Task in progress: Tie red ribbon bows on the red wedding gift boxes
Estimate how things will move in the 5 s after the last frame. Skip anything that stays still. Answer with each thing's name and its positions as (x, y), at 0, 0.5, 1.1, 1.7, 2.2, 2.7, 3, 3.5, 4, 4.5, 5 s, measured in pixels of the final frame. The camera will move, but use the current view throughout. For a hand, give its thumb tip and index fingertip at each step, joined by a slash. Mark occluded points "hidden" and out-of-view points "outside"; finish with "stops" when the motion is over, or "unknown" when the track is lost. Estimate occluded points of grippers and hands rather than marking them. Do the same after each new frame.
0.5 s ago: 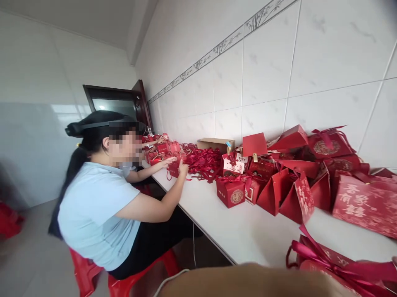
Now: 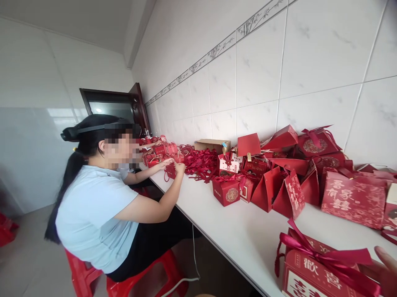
red gift box with gold lettering and ribbon bow: (326, 272) (326, 272) (322, 269) (312, 262) (300, 250) (306, 253) (306, 254) (307, 255) (307, 256) stops

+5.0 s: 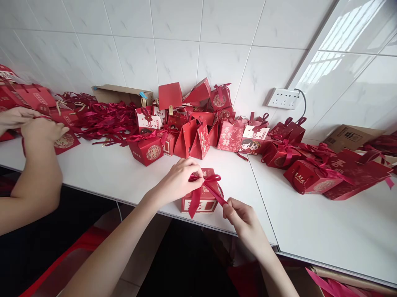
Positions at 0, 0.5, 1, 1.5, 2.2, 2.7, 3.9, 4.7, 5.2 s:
left hand: (203, 178)/(201, 181) (188, 172)/(190, 165) (190, 172)/(190, 171) (193, 173)/(192, 176) (188, 172)/(192, 170) (192, 169)/(192, 168) (195, 166)/(188, 176) (189, 177)/(189, 177) (197, 170)/(198, 165)
right hand: (225, 202)/(229, 217) (191, 211)/(189, 189) (205, 205)/(199, 205) (202, 209)/(200, 210) (202, 215)/(201, 216) (202, 213)/(201, 217) stops

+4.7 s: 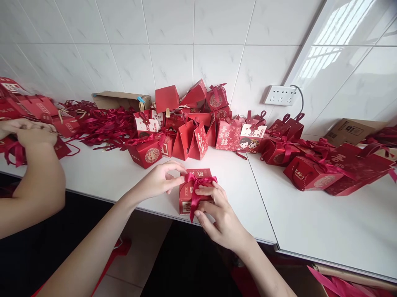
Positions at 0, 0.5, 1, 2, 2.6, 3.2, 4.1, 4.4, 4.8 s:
left hand: (185, 178)/(185, 179) (192, 171)/(194, 166) (188, 169)/(185, 167) (194, 174)/(196, 170) (193, 172)/(197, 172) (187, 182)/(184, 179) (191, 181)/(182, 186) (187, 176)/(178, 185) (185, 179)/(181, 178)
right hand: (198, 211)/(197, 216) (198, 212)/(196, 217) (204, 205)/(202, 209) (197, 169)/(199, 168) (198, 173)/(197, 169) (199, 170)/(194, 172) (211, 168)/(220, 188) (207, 172)/(217, 188) (212, 178)/(220, 193)

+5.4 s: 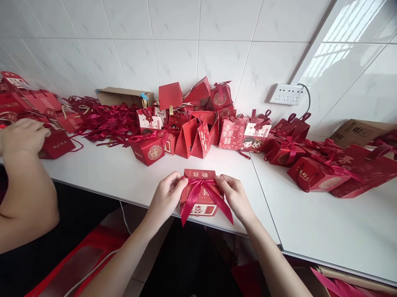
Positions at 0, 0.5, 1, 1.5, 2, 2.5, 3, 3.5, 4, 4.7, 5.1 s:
left hand: (187, 178)/(179, 189) (184, 180)/(177, 194) (177, 175)/(175, 183) (199, 183)/(200, 183) (200, 182)/(199, 183) (200, 185)/(202, 185) (198, 179)/(199, 176) (192, 174)/(183, 185) (187, 181)/(182, 193) (188, 178)/(179, 192) (188, 177)/(182, 188)
right hand: (215, 174)/(222, 190) (216, 175)/(223, 190) (195, 229)/(197, 222) (198, 219)/(192, 226) (205, 241)/(199, 232) (225, 196)/(230, 215) (246, 190)/(241, 205) (213, 168)/(220, 187) (216, 179)/(223, 189) (229, 184)/(227, 182) (201, 215)/(190, 212)

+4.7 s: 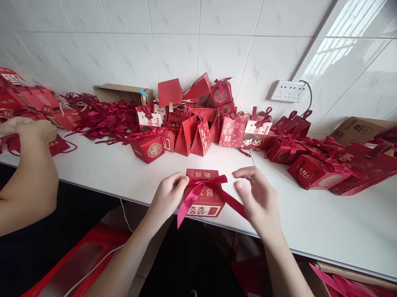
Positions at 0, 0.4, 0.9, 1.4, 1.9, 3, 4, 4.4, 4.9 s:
left hand: (188, 176)/(178, 189) (188, 175)/(182, 185) (193, 178)/(193, 183) (196, 173)/(197, 171) (191, 184)/(195, 177) (195, 176)/(192, 180) (194, 173)/(180, 185) (191, 177)/(181, 190) (188, 174)/(180, 188)
right hand: (229, 182)/(228, 179) (201, 212)/(190, 209) (203, 214)/(200, 221) (204, 212)/(201, 221) (205, 211)/(202, 220) (208, 215)/(209, 224) (217, 172)/(223, 192) (220, 175)/(222, 192) (229, 173)/(231, 191)

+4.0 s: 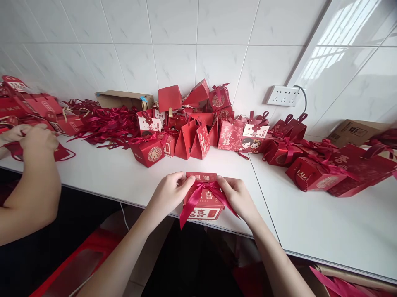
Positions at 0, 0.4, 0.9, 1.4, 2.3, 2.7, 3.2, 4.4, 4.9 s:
red gift box with gold lettering and ribbon bow: (203, 196) (205, 197) (205, 197) (206, 197) (208, 197) (208, 196) (208, 196) (228, 204) (233, 208)
left hand: (194, 176)/(180, 189) (191, 181)/(181, 194) (188, 177)/(180, 191) (189, 177)/(184, 189) (193, 202)/(183, 213) (191, 206)/(190, 215) (175, 181)/(175, 194) (243, 240)/(243, 248) (240, 242)/(242, 252)
right hand: (216, 175)/(222, 195) (218, 178)/(221, 195) (228, 176)/(230, 194) (226, 179)/(228, 194) (223, 207)/(222, 230) (224, 211)/(220, 230) (239, 215)/(238, 204) (225, 228)/(271, 186) (229, 235)/(281, 189)

